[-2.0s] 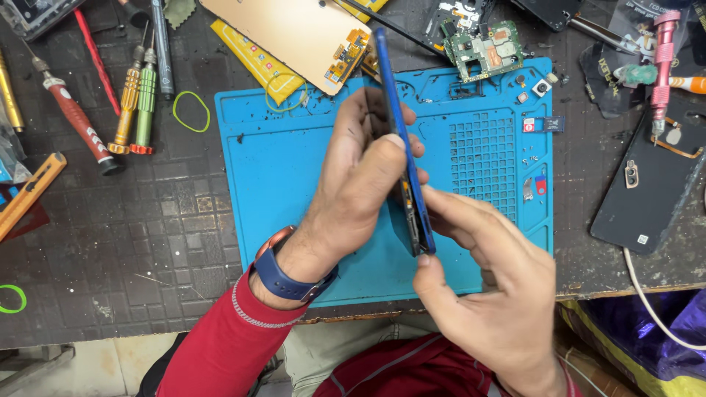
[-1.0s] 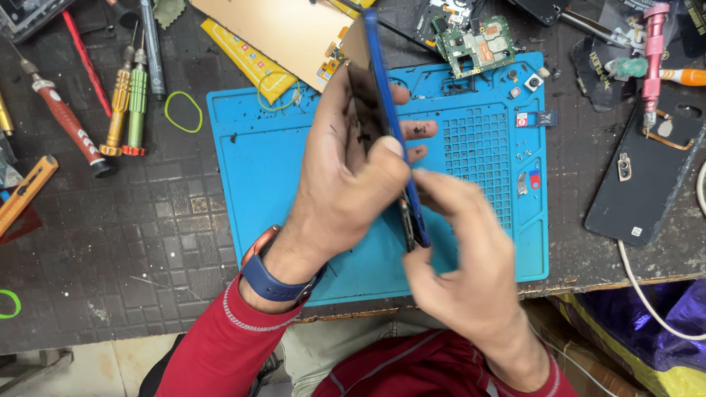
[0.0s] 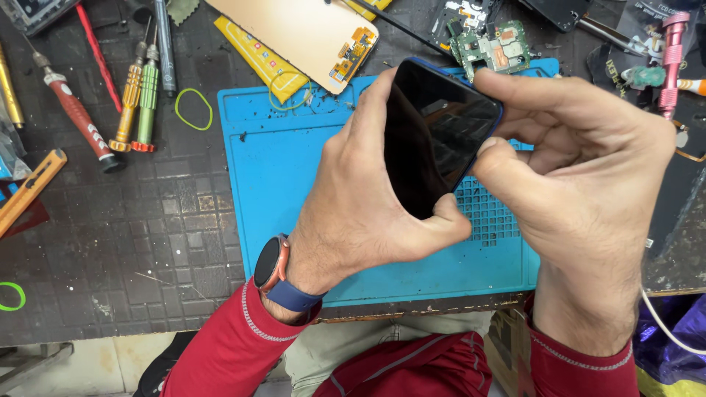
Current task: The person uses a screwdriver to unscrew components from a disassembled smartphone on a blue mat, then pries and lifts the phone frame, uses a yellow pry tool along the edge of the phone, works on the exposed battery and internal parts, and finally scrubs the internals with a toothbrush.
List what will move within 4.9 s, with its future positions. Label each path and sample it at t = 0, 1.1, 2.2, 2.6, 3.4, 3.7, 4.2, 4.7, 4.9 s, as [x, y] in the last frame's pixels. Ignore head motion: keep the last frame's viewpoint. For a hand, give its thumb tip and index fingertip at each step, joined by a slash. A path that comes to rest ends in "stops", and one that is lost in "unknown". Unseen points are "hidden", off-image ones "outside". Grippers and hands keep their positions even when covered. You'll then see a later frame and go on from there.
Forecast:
smartphone body with battery: [434, 141] [390, 162] [390, 164] [399, 167] [410, 175] [412, 178] [412, 191] [408, 208] [415, 216]
blue phone back cover: [483, 143] [454, 179] [604, 207] [693, 192] [655, 168] stops
small black speaker module: hidden [429, 84] [423, 85] [431, 88] [420, 92] [424, 97] [438, 123] [442, 132] [443, 135]
left hand: [449, 199]/[390, 73] [385, 136]/[458, 136] [391, 162]/[456, 126] [391, 167]/[470, 132] [387, 184]/[475, 127] [394, 169]/[484, 133] [398, 115]/[475, 151] [425, 127]/[454, 183] [430, 135]/[460, 195]
right hand: [494, 140]/[497, 77] [486, 98]/[485, 64] [649, 115]/[648, 106] outside/[701, 147] [705, 182]/[703, 179] [700, 187]/[701, 183] [507, 138]/[524, 126] [443, 134]/[453, 118] [473, 134]/[487, 123]

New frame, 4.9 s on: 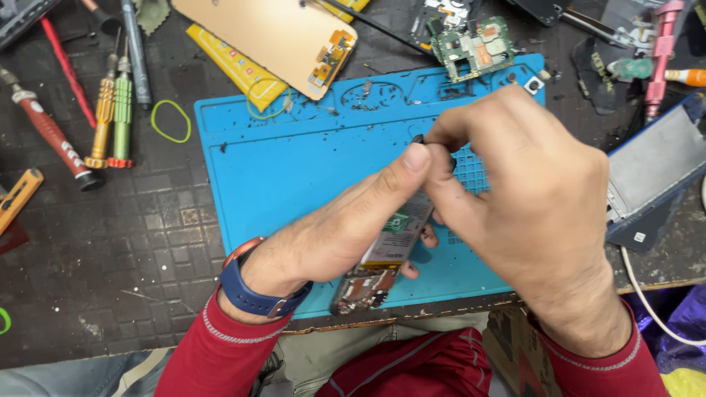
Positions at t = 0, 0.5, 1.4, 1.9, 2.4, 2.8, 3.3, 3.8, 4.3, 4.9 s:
smartphone body with battery: [397, 228] [398, 219] [375, 214] [386, 210] stops
pink metal screwdriver: [660, 61] [652, 48] [549, 170] [503, 169] [484, 164] [461, 180] [462, 173] [477, 168] [522, 158] [646, 158]
small black speaker module: [423, 142] [428, 150] [423, 185] [423, 194] [420, 197] [420, 197] [420, 197] [420, 197] [420, 197] hidden
left hand: [405, 148]/[444, 203] [393, 133]/[457, 146] [389, 205]/[405, 157] [386, 215]/[393, 172] [386, 217]/[388, 173] [389, 219]/[388, 175] [388, 218]/[388, 172] [392, 220]/[391, 170] [404, 216]/[405, 169] [468, 205]/[471, 194]
right hand: [453, 142]/[465, 132] [653, 72]/[665, 55] [509, 181]/[557, 156] [473, 169]/[555, 170] [460, 164]/[534, 159] [455, 176]/[518, 169] [459, 178]/[522, 167] [471, 169]/[535, 164] [509, 164]/[580, 148] [694, 189]/[656, 162]

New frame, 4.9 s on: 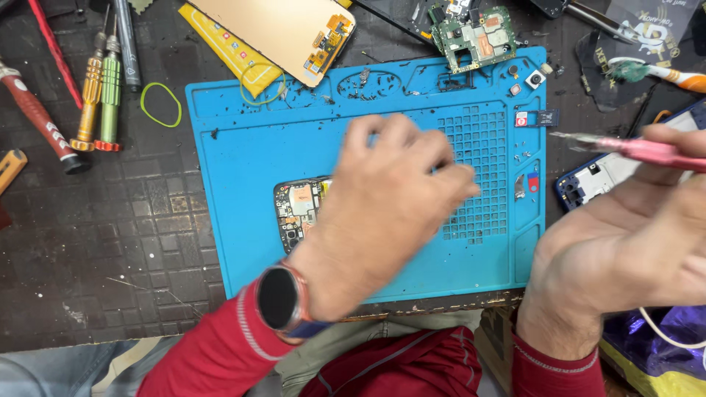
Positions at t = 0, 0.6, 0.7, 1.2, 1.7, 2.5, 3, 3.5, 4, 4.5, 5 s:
smartphone body with battery: [320, 207] [320, 207] [320, 207] [396, 204] [391, 205] [396, 197] [391, 204] [389, 201] [386, 196] [380, 198] [383, 203]
pink metal screwdriver: [651, 151] [668, 151] [666, 154] [659, 160] [573, 151] [472, 166] [449, 161] [453, 160] [563, 125] [538, 159] [466, 173]
small black speaker module: hidden hidden hidden [420, 188] [412, 139] [388, 154] [386, 168] [382, 175] [487, 145] [490, 176] hidden
left hand: [465, 197]/[468, 186] [542, 200]/[560, 137] [487, 235]/[499, 156] [389, 241]/[394, 164] [444, 217]/[413, 159] [352, 144]/[406, 149] [355, 153]/[410, 163] [345, 144]/[398, 161] [331, 119]/[392, 136] [372, 125]/[410, 118] [382, 128]/[415, 128]
right hand: [699, 184]/[660, 156] outside/[705, 151] outside/[698, 153] [667, 159]/[664, 136] [529, 156]/[559, 151] [426, 154]/[433, 144] [408, 158]/[428, 147] [407, 160]/[426, 154] [516, 133]/[533, 124] [511, 156]/[528, 139] [436, 160]/[441, 146]

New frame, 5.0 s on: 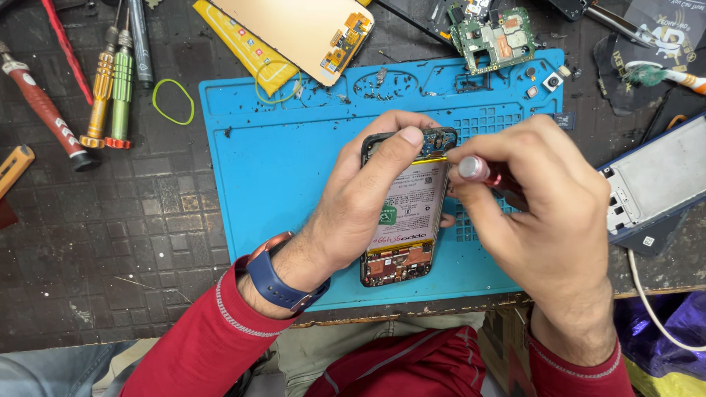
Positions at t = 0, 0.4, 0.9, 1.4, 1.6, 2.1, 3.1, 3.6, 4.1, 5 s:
smartphone body with battery: [406, 207] [404, 210] [404, 214] [403, 219] [402, 222] [403, 220] [406, 209] [404, 207] [400, 209] [396, 210]
pink metal screwdriver: [493, 179] [467, 174] [467, 156] [470, 167] [461, 165] [504, 141] hidden hidden hidden [480, 77]
small blue circuit board: [436, 142] [433, 144] [432, 148] [430, 148] [423, 151] [459, 146] hidden hidden hidden hidden
left hand: [408, 132]/[438, 132] [409, 132]/[434, 136] [409, 134]/[433, 146] [399, 190]/[432, 135] [402, 196]/[434, 139] [398, 195]/[436, 140] [397, 165]/[436, 130] [387, 115]/[442, 130] [383, 111]/[436, 127] [369, 108]/[431, 124]
right hand: [461, 164]/[469, 151] [447, 168]/[456, 149] [451, 163]/[465, 144] [429, 166]/[436, 128] [427, 161]/[433, 131] [465, 152]/[487, 131] [98, 352]/[71, 321] [95, 373]/[68, 356] [104, 351]/[87, 337] [444, 89]/[434, 97]

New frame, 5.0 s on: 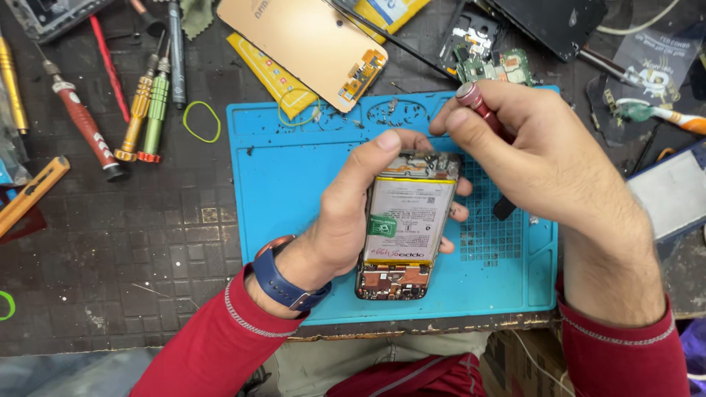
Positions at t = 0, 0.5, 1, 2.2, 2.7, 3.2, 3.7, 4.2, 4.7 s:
smartphone body with battery: [406, 226] [409, 225] [407, 229] [400, 230] [412, 229] [415, 230] [430, 241] [381, 227] [380, 240]
pink metal screwdriver: [483, 110] [469, 129] [458, 126] [463, 133] [466, 125] [512, 88] [520, 85] [514, 97] [475, 184]
left hand: [384, 135]/[439, 150] [401, 138]/[453, 149] [406, 143]/[447, 150] [402, 142]/[455, 142] [412, 193]/[448, 162] [410, 205]/[452, 186] [442, 214]/[466, 208] [403, 201]/[437, 174] [413, 209]/[438, 168]
right hand: [451, 120]/[441, 126] [431, 156]/[428, 153] [427, 152]/[429, 159] [428, 163]/[429, 157] [447, 136]/[436, 157] [482, 88]/[464, 112] [488, 87]/[471, 110] [484, 107]/[467, 127] [463, 203]/[462, 214]

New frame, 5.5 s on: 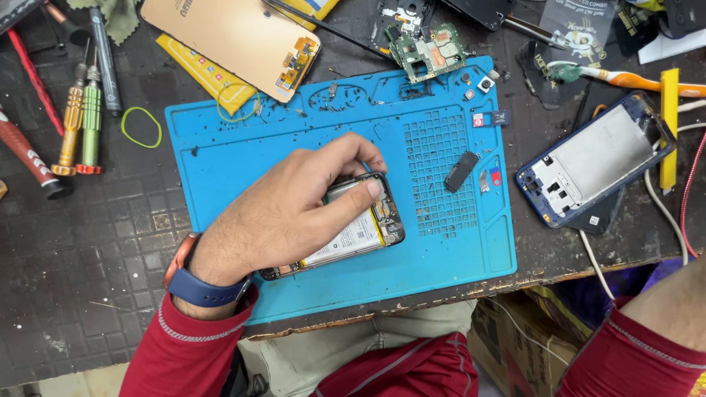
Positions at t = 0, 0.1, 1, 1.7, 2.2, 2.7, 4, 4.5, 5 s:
smartphone body with battery: [336, 229] [340, 234] [358, 202] [291, 232] [291, 232] [291, 232] [291, 232] [314, 215] [303, 196]
orange and white toothbrush: [620, 78] [620, 78] [614, 72] [633, 32] [401, 108] [453, 140] [478, 63] [477, 109] [461, 136]
left hand: [381, 190]/[378, 170] [383, 186]/[377, 172] [397, 206]/[377, 167] [379, 196]/[357, 161] [369, 163]/[356, 153] [362, 153]/[350, 136] [359, 274]/[356, 180] [347, 249]/[348, 170] [361, 239]/[350, 144]

